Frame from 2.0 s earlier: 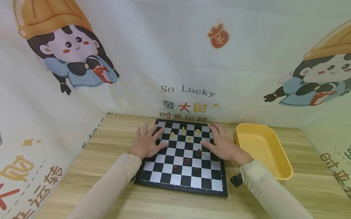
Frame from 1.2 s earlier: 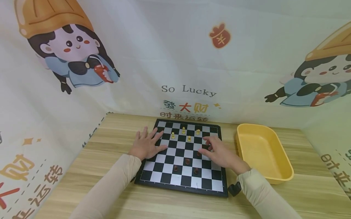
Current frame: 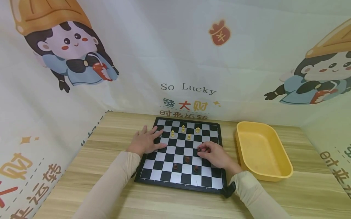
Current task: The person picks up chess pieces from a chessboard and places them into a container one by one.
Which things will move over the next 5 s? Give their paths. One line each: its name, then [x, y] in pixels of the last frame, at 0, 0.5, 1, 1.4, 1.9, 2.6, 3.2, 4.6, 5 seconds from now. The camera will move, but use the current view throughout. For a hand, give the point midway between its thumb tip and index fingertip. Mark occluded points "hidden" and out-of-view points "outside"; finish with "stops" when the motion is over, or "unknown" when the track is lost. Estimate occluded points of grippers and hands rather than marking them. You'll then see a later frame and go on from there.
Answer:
dark brown chess piece: [199, 150] [199, 150] [199, 149] [201, 147] [202, 143] [208, 138] [217, 130] [243, 120] [246, 124]
right hand: [192, 148] [193, 148] [193, 147] [194, 146] [195, 143] [200, 138] [209, 130] [233, 121] [235, 125]

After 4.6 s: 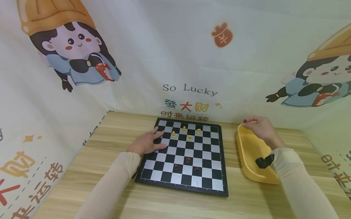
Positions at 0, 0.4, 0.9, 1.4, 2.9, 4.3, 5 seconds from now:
dark brown chess piece: [245, 122] [247, 125] [246, 130] [246, 132] hidden [248, 137] [248, 137]
right hand: [235, 122] [236, 126] [235, 130] [235, 132] [227, 127] [201, 146] [192, 156]

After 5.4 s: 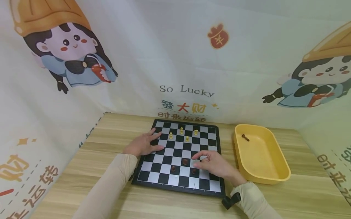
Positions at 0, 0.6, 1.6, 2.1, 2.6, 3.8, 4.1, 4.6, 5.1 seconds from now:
small dark brown chess piece: [194, 172] [194, 172] [193, 170] [192, 169] [194, 166] [212, 143] [219, 136] [227, 131] [238, 127]
right hand: [187, 159] [187, 165] [187, 166] [186, 166] [188, 163] [205, 142] [211, 135] [219, 128] [229, 125]

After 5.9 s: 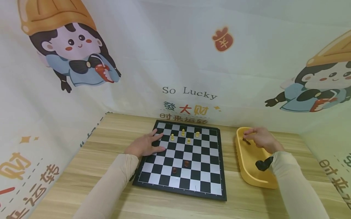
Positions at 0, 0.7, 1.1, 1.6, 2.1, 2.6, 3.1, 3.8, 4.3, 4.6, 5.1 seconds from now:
right hand: [235, 134] [234, 138] [234, 136] [232, 133] [224, 132] [214, 132] [205, 135] [189, 146] [180, 156] [179, 160] [180, 161]

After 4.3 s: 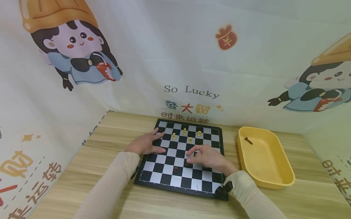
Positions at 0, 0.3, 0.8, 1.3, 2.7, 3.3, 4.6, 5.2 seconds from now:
dark brown chess piece: [188, 164] [188, 164] [188, 163] [187, 162] [193, 156] [200, 151] [218, 141] [232, 134]
right hand: [182, 155] [181, 159] [181, 160] [181, 160] [186, 154] [193, 149] [210, 139] [222, 132]

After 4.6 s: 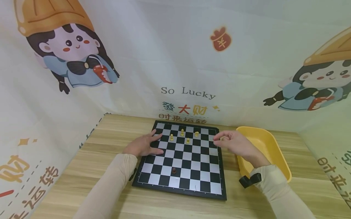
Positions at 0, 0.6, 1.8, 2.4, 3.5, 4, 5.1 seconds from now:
dark brown chess piece: [215, 141] [229, 134] [244, 134] [243, 139] [242, 143] stops
right hand: [207, 139] [219, 132] [233, 132] [233, 138] [232, 127] [221, 123] [187, 142]

